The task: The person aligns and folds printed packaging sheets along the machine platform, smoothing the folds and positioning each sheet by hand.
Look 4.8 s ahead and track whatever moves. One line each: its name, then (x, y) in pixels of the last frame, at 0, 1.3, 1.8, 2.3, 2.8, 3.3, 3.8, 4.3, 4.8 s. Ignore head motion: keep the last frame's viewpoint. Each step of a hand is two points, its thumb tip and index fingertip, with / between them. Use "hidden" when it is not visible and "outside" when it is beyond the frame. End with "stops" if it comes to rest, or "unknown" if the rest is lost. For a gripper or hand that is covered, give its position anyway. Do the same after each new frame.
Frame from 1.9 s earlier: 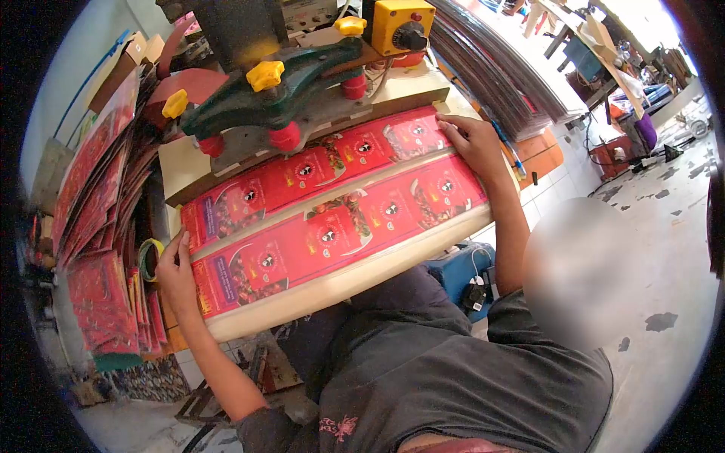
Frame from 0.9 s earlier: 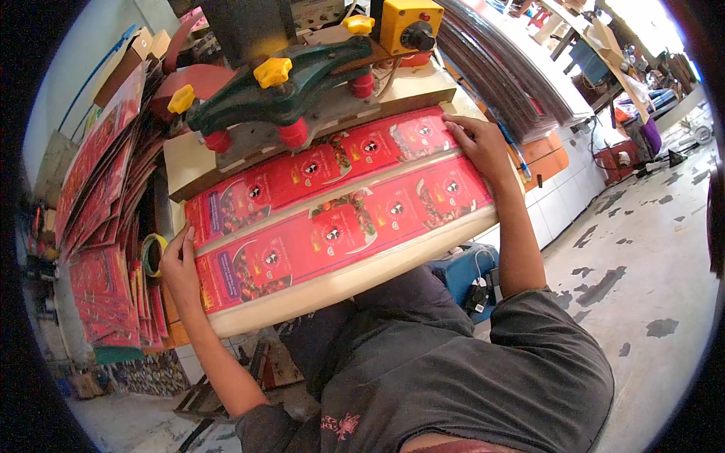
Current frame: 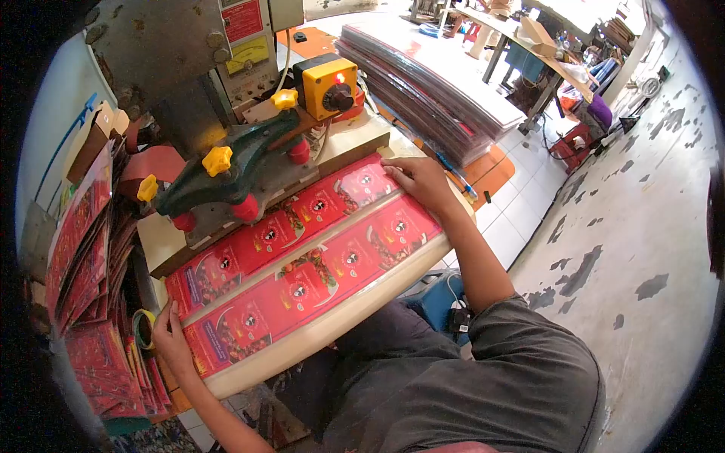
long red printed packaging sheet in clear sleeve: (283, 230) (275, 231) (271, 235) (271, 248) (273, 260) (255, 285) (253, 332) (274, 317) (285, 315)
left hand: (173, 306)/(168, 300) (175, 301)/(167, 297) (174, 301)/(165, 298) (165, 312)/(157, 305) (159, 321)/(151, 316) (139, 368)/(129, 363) (136, 414)/(128, 415) (147, 409)/(133, 396) (168, 413)/(156, 399)
right hand: (390, 171)/(387, 164) (388, 170)/(385, 161) (390, 165)/(387, 154) (405, 161)/(397, 150) (421, 146)/(405, 133) (445, 139)/(414, 133) (139, 364)/(123, 338) (119, 364)/(114, 352) (141, 418)/(136, 407)

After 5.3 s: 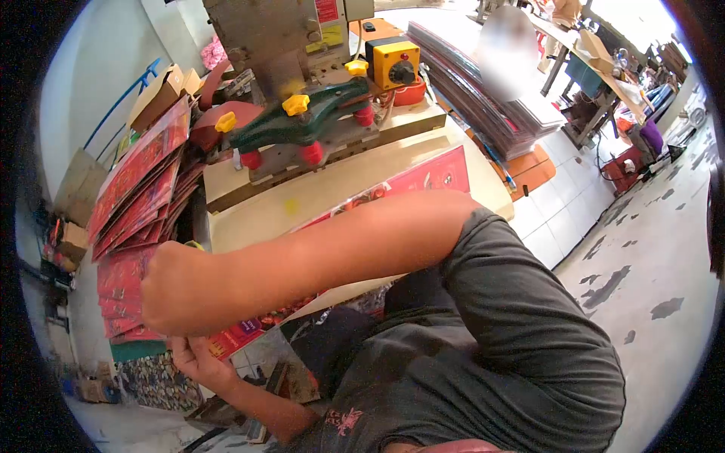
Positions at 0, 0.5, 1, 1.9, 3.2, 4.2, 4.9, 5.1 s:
long red printed packaging sheet in clear sleeve: (334, 249) (339, 245) (353, 243) (352, 245) (327, 271) (313, 254) (335, 260) (362, 243)
thin clear plastic trim strip: hidden hidden hidden hidden (363, 239) (357, 331) hidden hidden
left hand: (190, 331)/(178, 320) (191, 329)/(178, 314) (184, 343)/(174, 325) (181, 356)/(175, 343) (167, 369)/(160, 352) (157, 379)/(150, 360) (195, 371)/(190, 347) (213, 351)/(209, 334)
right hand: (184, 319)/(179, 307) (188, 317)/(186, 306) (203, 315)/(208, 296) (221, 184)/(229, 197) (374, 245)/(381, 236) (440, 321)/(407, 310) (408, 239)/(390, 255) (439, 211)/(420, 208)

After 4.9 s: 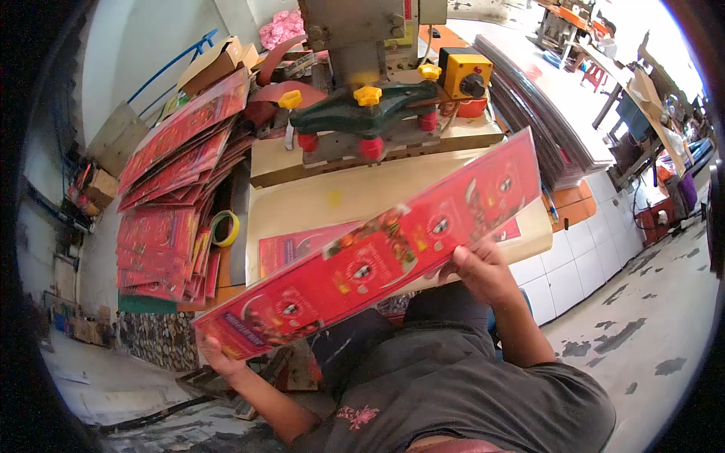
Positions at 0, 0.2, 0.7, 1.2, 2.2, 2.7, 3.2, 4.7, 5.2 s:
long red printed packaging sheet in clear sleeve: (379, 258) (411, 246) (397, 232) (218, 294) (391, 251) (416, 250) (406, 251) (399, 211) (391, 189)
left hand: (205, 340)/(205, 315) (230, 324)/(229, 306) (361, 311)/(350, 278) (195, 301)/(196, 277) (195, 284)/(196, 268) (222, 246)/(233, 248) (235, 241)/(243, 239) (254, 234)/(256, 240) (267, 205)/(262, 199)
right hand: (458, 250)/(436, 263) (491, 228)/(472, 222) (430, 241)/(423, 254) (417, 299)/(403, 275) (535, 217)/(517, 189) (542, 197)/(522, 188) (539, 197)/(524, 191) (515, 193)/(512, 190) (491, 165)/(492, 159)

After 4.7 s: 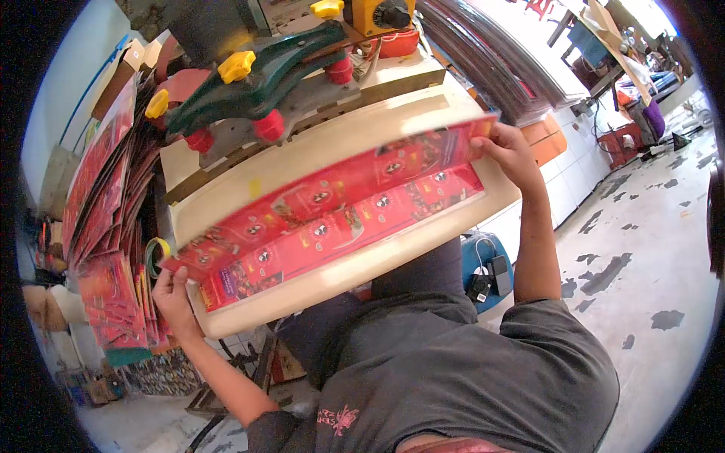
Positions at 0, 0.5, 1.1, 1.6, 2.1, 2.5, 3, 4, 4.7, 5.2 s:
long red printed packaging sheet in clear sleeve: (323, 196) (311, 166) (310, 160) (289, 172) (293, 174) (309, 161) (303, 165) (297, 168) (291, 170) (295, 165)
left hand: (179, 264)/(184, 268) (185, 223)/(180, 216) (187, 220)/(184, 214) (185, 218)/(181, 212) (188, 220)/(182, 214) (185, 219)/(183, 213) (185, 223)/(181, 222) (189, 237)/(188, 229) stops
right hand: (471, 142)/(465, 138) (434, 110)/(434, 102) stops

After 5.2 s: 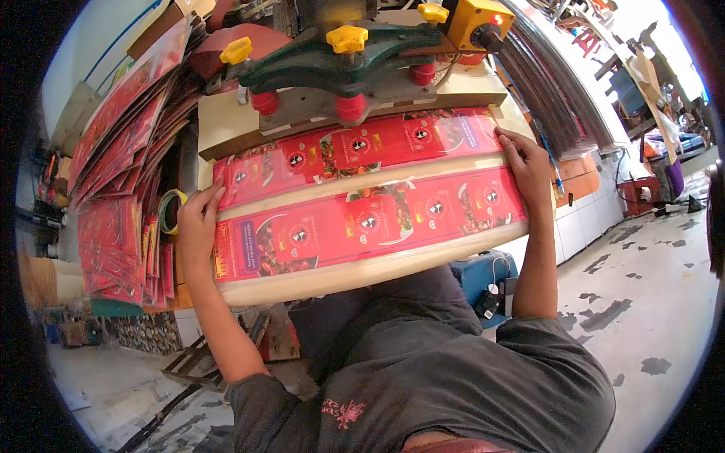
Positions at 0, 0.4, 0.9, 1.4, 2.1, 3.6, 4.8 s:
long red printed packaging sheet in clear sleeve: (357, 145) (349, 150) (352, 150) (357, 146) (359, 145) (369, 155) (351, 166)
left hand: (219, 193)/(218, 184) (218, 194)/(216, 182) (217, 187)/(215, 176) (225, 181)/(219, 170) (224, 182)/(219, 168) (223, 195)/(217, 181) (189, 187)/(188, 190)
right hand: (507, 139)/(503, 133) (505, 140)/(502, 132) (506, 138)/(500, 129) (493, 120)/(492, 113) (494, 120)/(494, 116) (534, 113)/(521, 101) (537, 104)/(538, 93)

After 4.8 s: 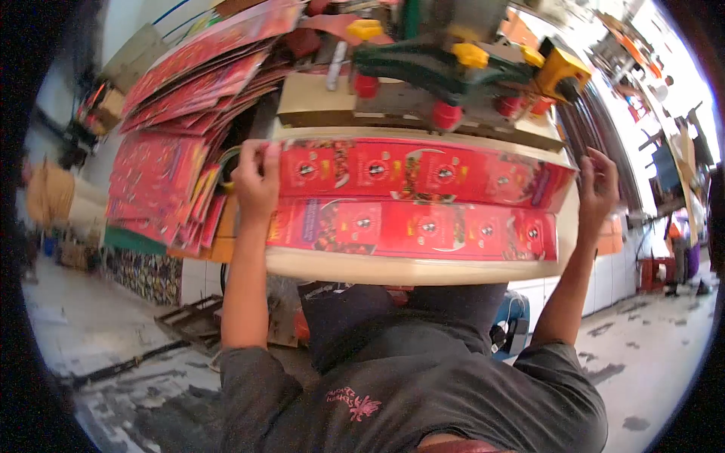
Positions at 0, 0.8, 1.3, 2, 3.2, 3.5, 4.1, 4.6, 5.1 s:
long red printed packaging sheet in clear sleeve: (428, 173) (396, 174) (393, 173) (401, 169) (406, 175) (408, 175) (410, 171) (408, 172) (418, 174)
left hand: (274, 145)/(269, 148) (267, 148)/(263, 150) (267, 148)/(264, 151) (268, 146)/(269, 146) (279, 156)/(276, 156) (279, 154)/(278, 157) (280, 152)/(277, 156) (280, 152)/(277, 154) (289, 159)/(284, 154)
right hand: (588, 161)/(591, 151) (276, 151)/(280, 137) (276, 147)/(279, 134) (279, 139)/(284, 130) (278, 143)/(283, 133) (281, 148)/(285, 137) (283, 142)/(288, 131) (290, 135)/(296, 127) (287, 150)/(294, 144)

